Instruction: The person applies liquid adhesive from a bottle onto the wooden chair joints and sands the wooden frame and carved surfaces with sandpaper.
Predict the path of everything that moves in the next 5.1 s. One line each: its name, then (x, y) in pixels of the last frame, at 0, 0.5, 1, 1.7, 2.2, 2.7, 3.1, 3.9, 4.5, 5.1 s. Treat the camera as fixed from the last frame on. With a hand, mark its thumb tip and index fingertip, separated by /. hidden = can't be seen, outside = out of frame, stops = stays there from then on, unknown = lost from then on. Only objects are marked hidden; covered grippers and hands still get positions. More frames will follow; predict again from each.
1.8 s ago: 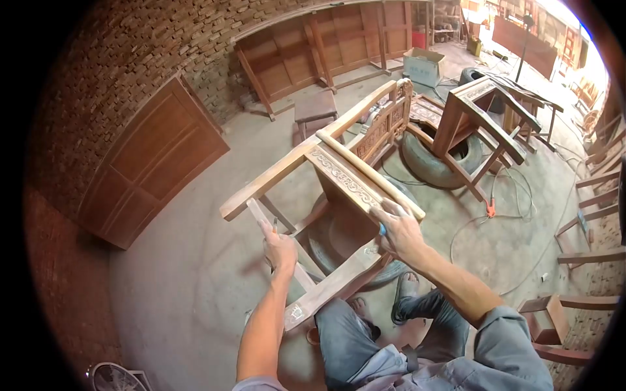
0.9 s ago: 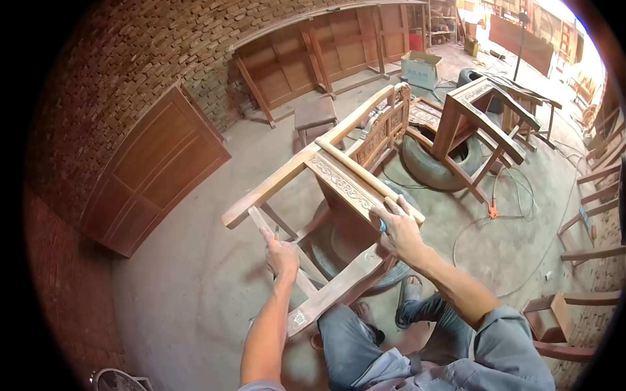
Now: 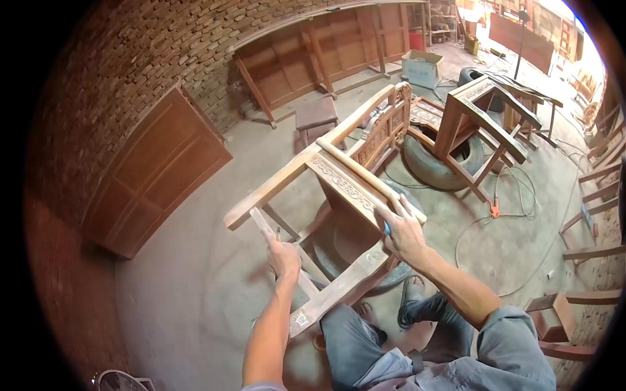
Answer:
folded blue and white sandpaper: (386, 225) (385, 220) (377, 212) (380, 219) (387, 225) (372, 214) (372, 219) (368, 202) (367, 206) (371, 210)
right hand: (391, 228)/(379, 205) (386, 222)/(373, 200) (379, 217)/(366, 198) (382, 222)/(368, 202) (386, 224)/(369, 206) (377, 218)/(361, 199) (375, 221)/(362, 202) (371, 207)/(353, 194) (370, 208)/(355, 194) (376, 213)/(359, 193)

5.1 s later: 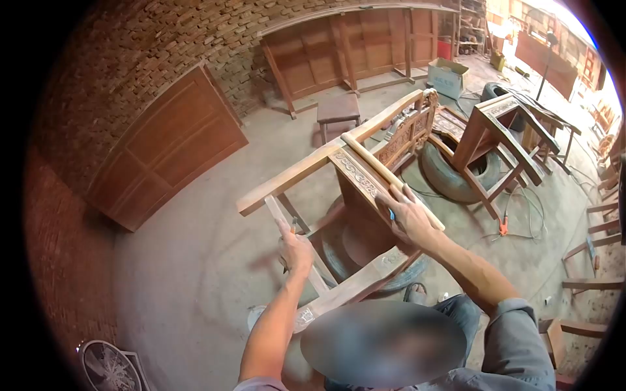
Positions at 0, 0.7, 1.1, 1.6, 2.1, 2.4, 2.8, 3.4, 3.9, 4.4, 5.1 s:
light carved wooden chair: (357, 175) (359, 178) (357, 180) (363, 197) (362, 197) (361, 190) (358, 185) (356, 184) (358, 186) stops
folded blue and white sandpaper: (391, 212) (388, 230) (391, 228) (410, 248) (362, 196) (365, 196) (353, 187) (344, 176) (338, 149) (364, 173) (346, 153)
left hand: (296, 236)/(276, 220) (296, 233)/(276, 216) (295, 238)/(276, 219) (290, 232)/(277, 228) (290, 234)/(273, 233) (292, 231)/(275, 229) (292, 231)/(276, 226) (290, 232)/(274, 226) stops
right hand: (396, 216)/(382, 194) (389, 228)/(385, 205) (393, 232)/(386, 207) (406, 264)/(400, 229) (364, 210)/(358, 187) (364, 209)/(358, 186) (356, 198)/(347, 173) (345, 182)/(336, 166) (338, 159)/(333, 141) (369, 186)/(353, 153) (349, 160)/(327, 142)

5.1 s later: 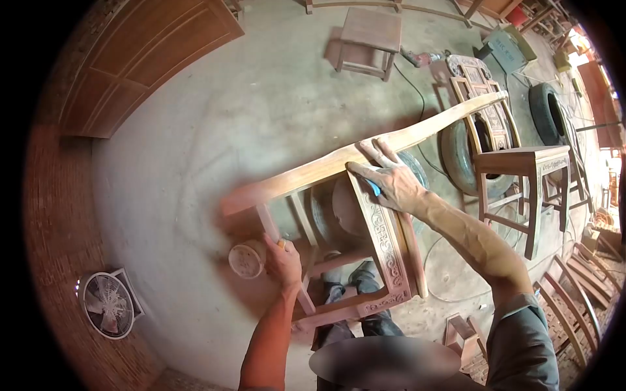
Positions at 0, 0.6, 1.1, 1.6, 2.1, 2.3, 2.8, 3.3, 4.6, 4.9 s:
folded blue and white sandpaper: (375, 186) (363, 207) (364, 221) (374, 246) (368, 242) (369, 240) (377, 250) (380, 245) (398, 259) (380, 207)
right hand: (374, 192)/(355, 161) (364, 222)/(359, 184) (363, 227)/(365, 187) (373, 254)/(377, 216) (366, 251)/(375, 213) (368, 248)/(376, 210) (377, 257)/(379, 219) (382, 246)/(379, 214) (391, 257)/(401, 221) (375, 212)/(382, 174)

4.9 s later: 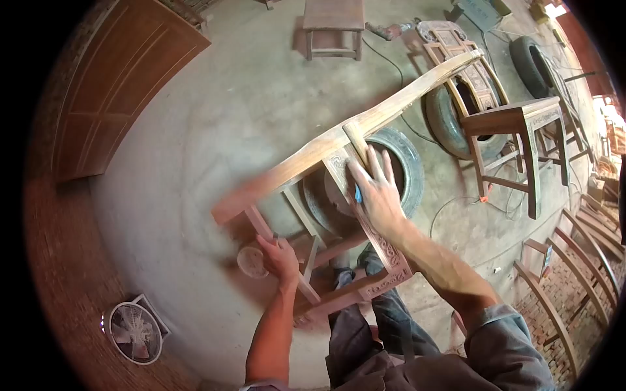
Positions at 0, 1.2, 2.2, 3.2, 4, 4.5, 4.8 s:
folded blue and white sandpaper: (359, 191) (360, 216) (374, 234) (360, 179) (383, 228) (395, 257) (403, 258)
right hand: (355, 196)/(354, 158) (362, 223)/(351, 187) (374, 233)/(372, 198) (362, 188)/(358, 155) (379, 227)/(382, 197) (384, 257)/(404, 227) (398, 260)/(414, 234)

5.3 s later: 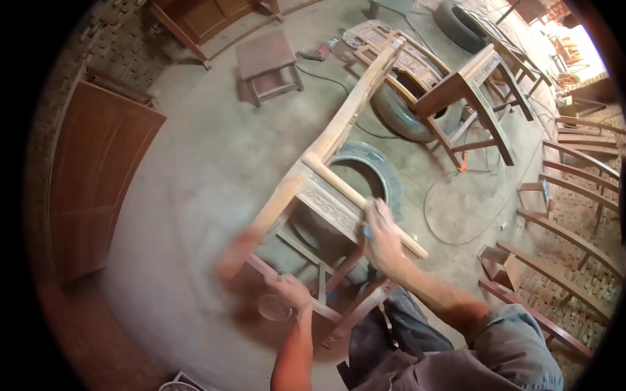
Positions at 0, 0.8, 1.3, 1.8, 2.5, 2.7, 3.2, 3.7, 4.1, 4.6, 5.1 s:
light carved wooden chair: (328, 205) (329, 201) (330, 205) (327, 210) (332, 217) (331, 217) (329, 217) (331, 218) (335, 216) (332, 213) (329, 219)
folded blue and white sandpaper: (368, 225) (305, 171) (329, 195) (321, 184) (414, 257) (422, 259) (415, 255) (422, 261) (417, 257) (386, 230) (430, 261)
small orange-handled scraper tool: (282, 279) (282, 278) (282, 279) (278, 278) (275, 274) (272, 274) (269, 272) (271, 273) (274, 274) (274, 275) (269, 272)
right hand: (365, 229)/(371, 202) (305, 189)/(304, 152) (329, 206)/(326, 171) (323, 194)/(324, 165) (410, 260)/(419, 240) (415, 267)/(424, 247) (412, 266)/(420, 242) (414, 271)/(419, 248) (411, 269)/(414, 244) (386, 250)/(388, 222) (421, 264)/(430, 249)

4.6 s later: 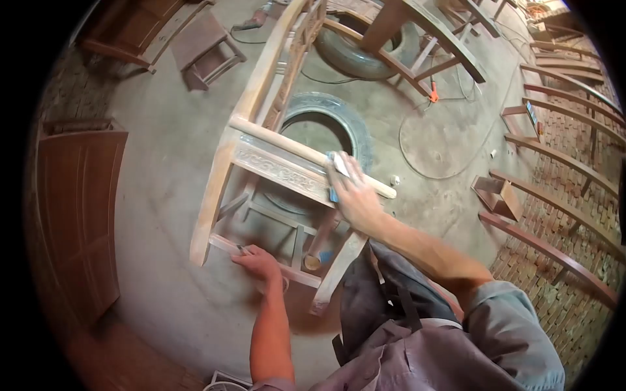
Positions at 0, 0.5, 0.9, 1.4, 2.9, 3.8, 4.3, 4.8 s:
folded blue and white sandpaper: (335, 174) (402, 200) (382, 191) (407, 225) (369, 202) (372, 203) (396, 215) (394, 217)
right hand: (342, 197)/(333, 164) (390, 206)/(399, 187) (380, 203)/(384, 176) (414, 244)/(406, 214) (381, 218)/(365, 195) (384, 221)/(367, 199) (401, 230)/(386, 210) (401, 227)/(385, 211)

